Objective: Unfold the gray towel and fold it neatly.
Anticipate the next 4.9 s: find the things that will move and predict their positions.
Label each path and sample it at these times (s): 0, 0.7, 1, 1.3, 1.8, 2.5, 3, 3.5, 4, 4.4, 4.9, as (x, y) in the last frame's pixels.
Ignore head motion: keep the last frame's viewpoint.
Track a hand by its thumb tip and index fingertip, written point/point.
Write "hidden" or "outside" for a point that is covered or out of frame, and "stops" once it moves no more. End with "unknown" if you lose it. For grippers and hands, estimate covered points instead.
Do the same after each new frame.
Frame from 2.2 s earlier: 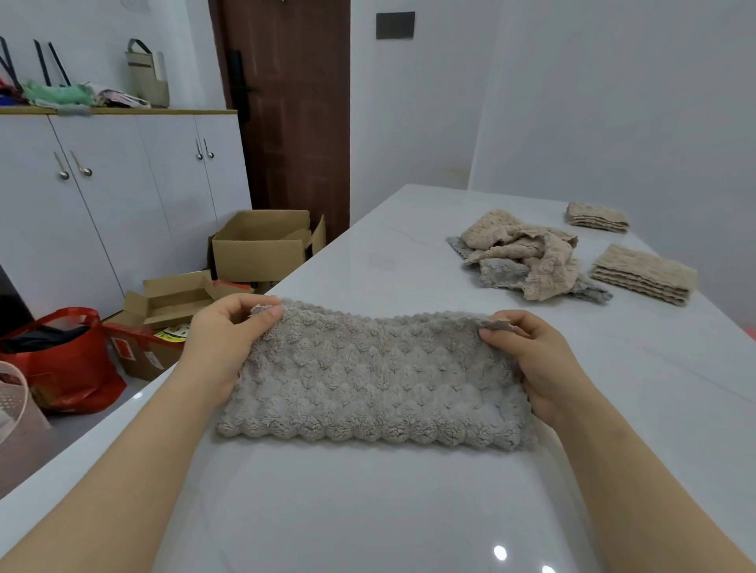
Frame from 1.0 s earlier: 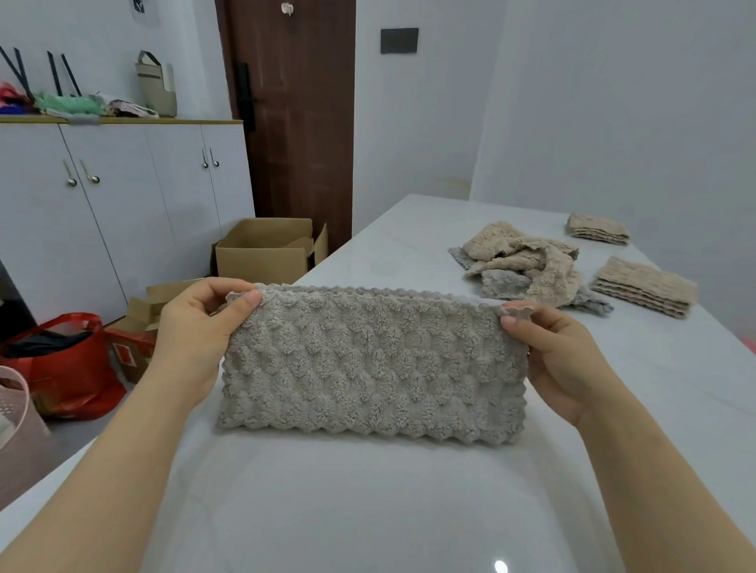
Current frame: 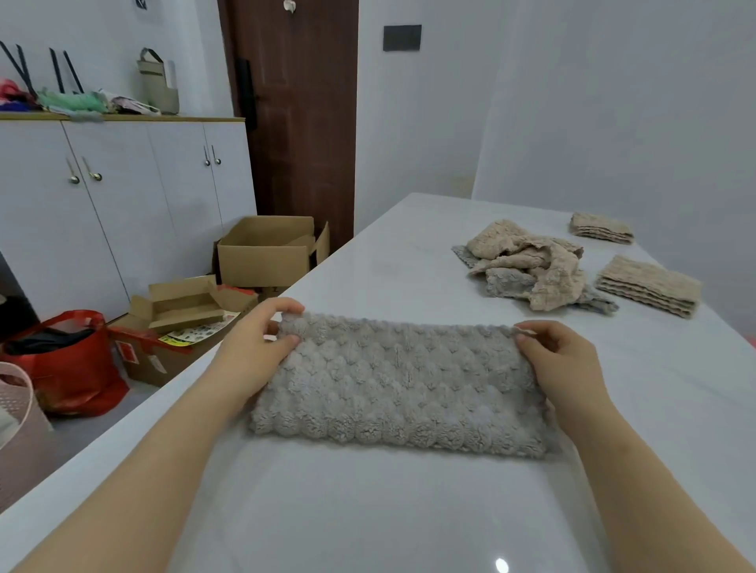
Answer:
gray textured towel: (402, 384) (406, 390) (407, 391) (410, 383) (409, 381) (376, 379) (348, 379) (347, 376) (355, 380) stops
left hand: (301, 332)/(310, 308) (298, 337)/(301, 330) (425, 386)/(419, 341) (447, 409)/(432, 361) (445, 392)/(438, 353) (365, 363)/(371, 329) (319, 378)/(328, 351) (316, 382)/(318, 316) (339, 317)/(335, 287) (344, 360)/(338, 332) (350, 344)/(345, 361)
right hand: (516, 333)/(512, 328) (513, 340)/(506, 338) (487, 367)/(504, 331) (509, 357)/(519, 315) (504, 353)/(506, 304) (418, 329)/(411, 297) (406, 353)/(396, 341) (392, 369)/(385, 365) (386, 343)/(372, 323) (375, 379)/(365, 344) (377, 343)/(377, 325)

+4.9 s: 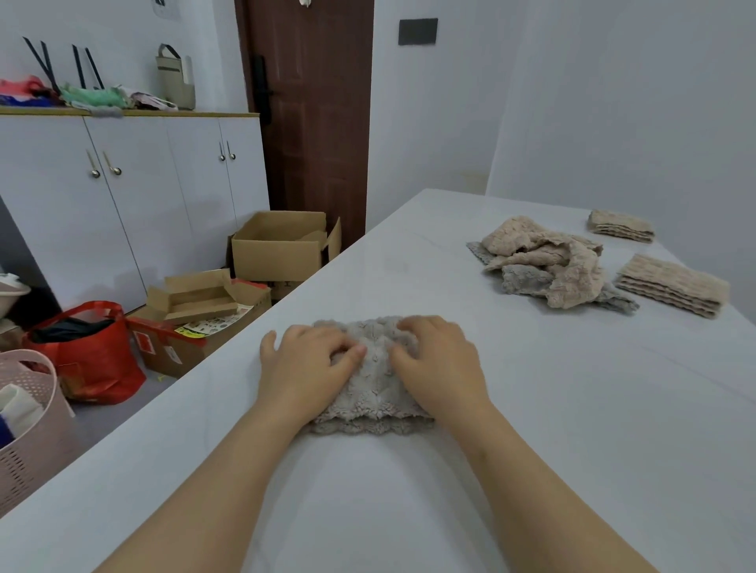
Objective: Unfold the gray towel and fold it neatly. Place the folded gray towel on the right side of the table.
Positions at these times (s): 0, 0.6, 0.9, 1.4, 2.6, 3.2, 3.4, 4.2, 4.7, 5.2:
gray textured towel: (371, 373) (366, 380) (368, 372) (367, 378) (394, 401) (551, 535) outside outside outside outside
left hand: (367, 338)/(361, 355) (359, 350)/(352, 323) (358, 363)/(319, 327) (377, 391)/(320, 324) (370, 381)/(377, 360) (518, 502)/(528, 481) outside/(643, 567) outside outside outside
right hand: (394, 338)/(393, 320) (378, 359)/(389, 326) (398, 363)/(430, 355) (395, 391)/(416, 375) (452, 388)/(469, 355) (646, 535)/(639, 489) outside/(746, 558) outside outside outside

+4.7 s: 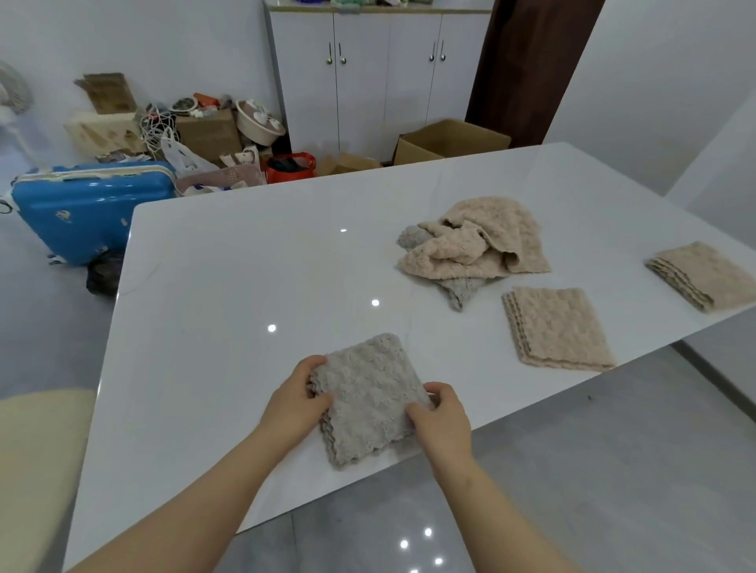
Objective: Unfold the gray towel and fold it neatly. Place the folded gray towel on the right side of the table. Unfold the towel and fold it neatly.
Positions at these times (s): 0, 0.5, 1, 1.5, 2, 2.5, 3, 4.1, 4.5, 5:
gray textured towel: (369, 397) (383, 407) stops
beige textured towel: (449, 252) (449, 252) (449, 252) (449, 252) (449, 252) (449, 252) (389, 255) (338, 270) (334, 258) (320, 247)
beige textured towel: (502, 227) (502, 227) (502, 227) (502, 227) (502, 227) (502, 227) (502, 227) (348, 220) (315, 210) (315, 210)
gray textured towel: (458, 287) (458, 287) (458, 287) (458, 287) (458, 287) (458, 287) (393, 263) (319, 266) (319, 272) (255, 253)
left hand: (329, 392)/(332, 357) (239, 348)/(244, 318) (166, 326)/(188, 317) (228, 294)/(250, 289) (363, 239)/(388, 218) (402, 244)/(423, 242) (346, 237)/(362, 239) (308, 254)/(326, 232) (311, 228)/(327, 223) (281, 235)/(291, 204)
right hand: (412, 407)/(419, 385) (292, 351)/(293, 328) (194, 346)/(212, 330) (250, 327)/(268, 314) (387, 257)/(420, 243) (402, 260)/(433, 251) (349, 269)/(375, 255) (303, 281)/(304, 276) (313, 287)/(291, 286) (284, 271)/(300, 250)

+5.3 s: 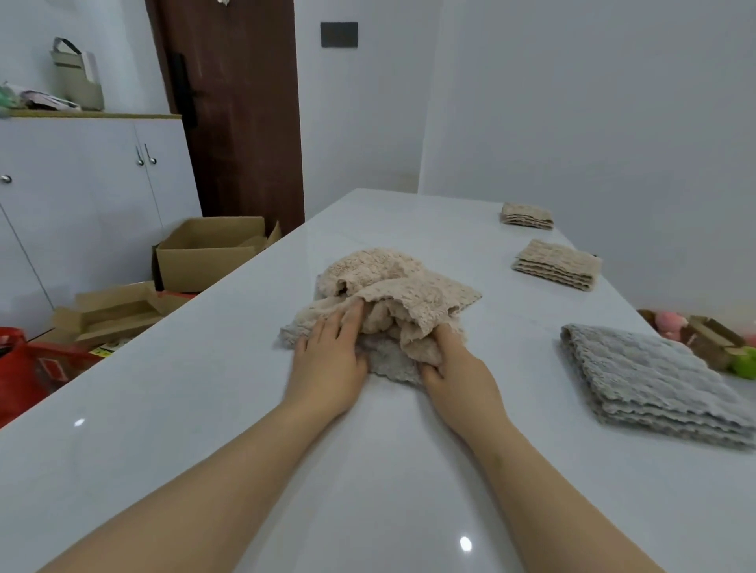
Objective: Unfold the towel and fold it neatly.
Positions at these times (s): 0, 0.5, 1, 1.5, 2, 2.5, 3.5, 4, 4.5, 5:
beige textured towel: (399, 313) (407, 290) (399, 299) (380, 364) (343, 452) (363, 457) (367, 465) (356, 480) (350, 465) (328, 484)
beige textured towel: (380, 269) (389, 255) (396, 278) stops
gray textured towel: (390, 358) (397, 320) (354, 332) stops
left hand: (361, 347)/(355, 290) (379, 310)/(377, 275) (357, 328)/(353, 289) (325, 388)/(347, 368) (290, 331)/(312, 357) (320, 407)/(327, 387) (337, 402)/(332, 356) (330, 394)/(347, 370) outside/(348, 487) outside/(317, 526)
right hand: (424, 357)/(420, 330) (430, 320)/(434, 306) (438, 332)/(424, 304) (416, 420)/(400, 430) (426, 376)/(409, 413) (407, 423)/(401, 432) (398, 428)/(413, 376) (416, 444)/(409, 439) (427, 563)/(407, 502) outside

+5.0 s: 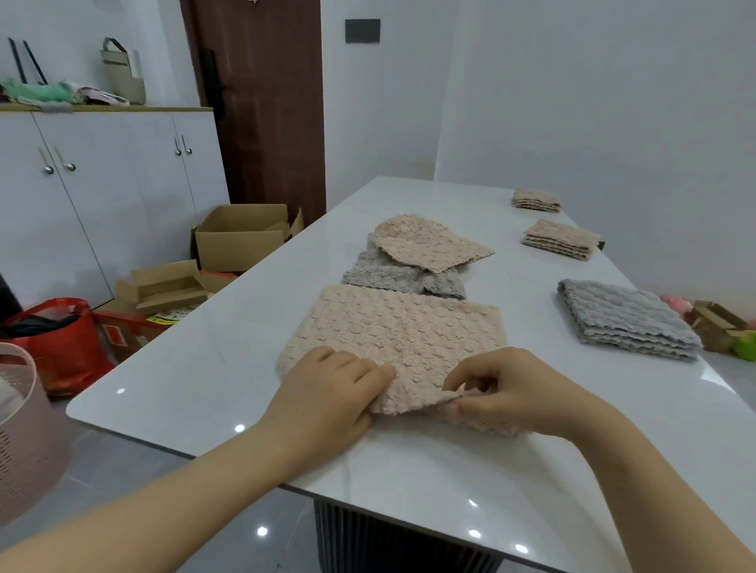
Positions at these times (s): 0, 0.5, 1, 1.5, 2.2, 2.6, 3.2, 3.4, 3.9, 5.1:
beige textured towel: (396, 352) (401, 359) (405, 348) (399, 369) (401, 352) (404, 348) (401, 353) (401, 355) (398, 356) (393, 345)
left hand: (371, 408)/(390, 375) (292, 390)/(311, 394) (319, 341)/(314, 343) (320, 347)/(310, 346) (330, 297)/(310, 308) (325, 298)/(321, 305) (333, 299)/(324, 306) (338, 311)/(326, 309) (329, 312)/(301, 317) (296, 299)/(299, 299)
right hand: (442, 403)/(442, 394) (463, 419)/(466, 402) (469, 343)/(467, 346) (475, 355)/(474, 360) (481, 316)/(474, 317) (490, 310)/(481, 310) (474, 315)/(470, 310) (475, 315)/(476, 307) (472, 319)/(475, 320) (475, 303)/(479, 303)

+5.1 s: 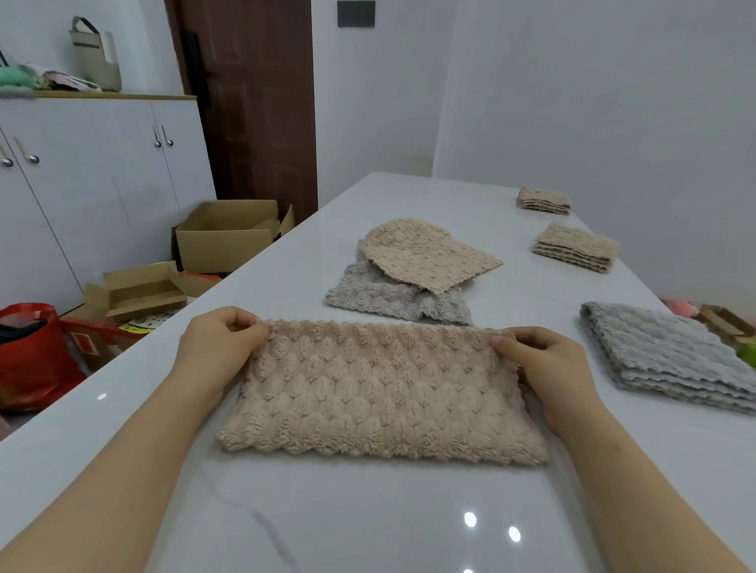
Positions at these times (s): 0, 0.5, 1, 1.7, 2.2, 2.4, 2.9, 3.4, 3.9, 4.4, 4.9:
beige textured towel: (384, 390) (386, 387) (403, 387) (415, 377) (413, 380) (405, 383) (349, 382) (344, 371) (341, 377) stops
left hand: (263, 330)/(266, 332) (267, 328)/(272, 318) (363, 370)/(372, 329) (435, 397)/(420, 368) (431, 401)/(416, 348) (422, 387)/(411, 333) (288, 291)/(304, 300) (314, 331)/(316, 320) (295, 352)/(294, 330) (319, 350)/(317, 323) (318, 352)/(319, 313)
right hand: (488, 339)/(493, 339) (494, 327)/(502, 324) (492, 353)/(510, 321) (527, 350)/(526, 319) (520, 350)/(529, 315) (512, 347)/(518, 316) (354, 288)/(354, 279) (407, 315)/(401, 315) (391, 322)/(388, 328) (355, 353)/(361, 320) (356, 353)/(363, 315)

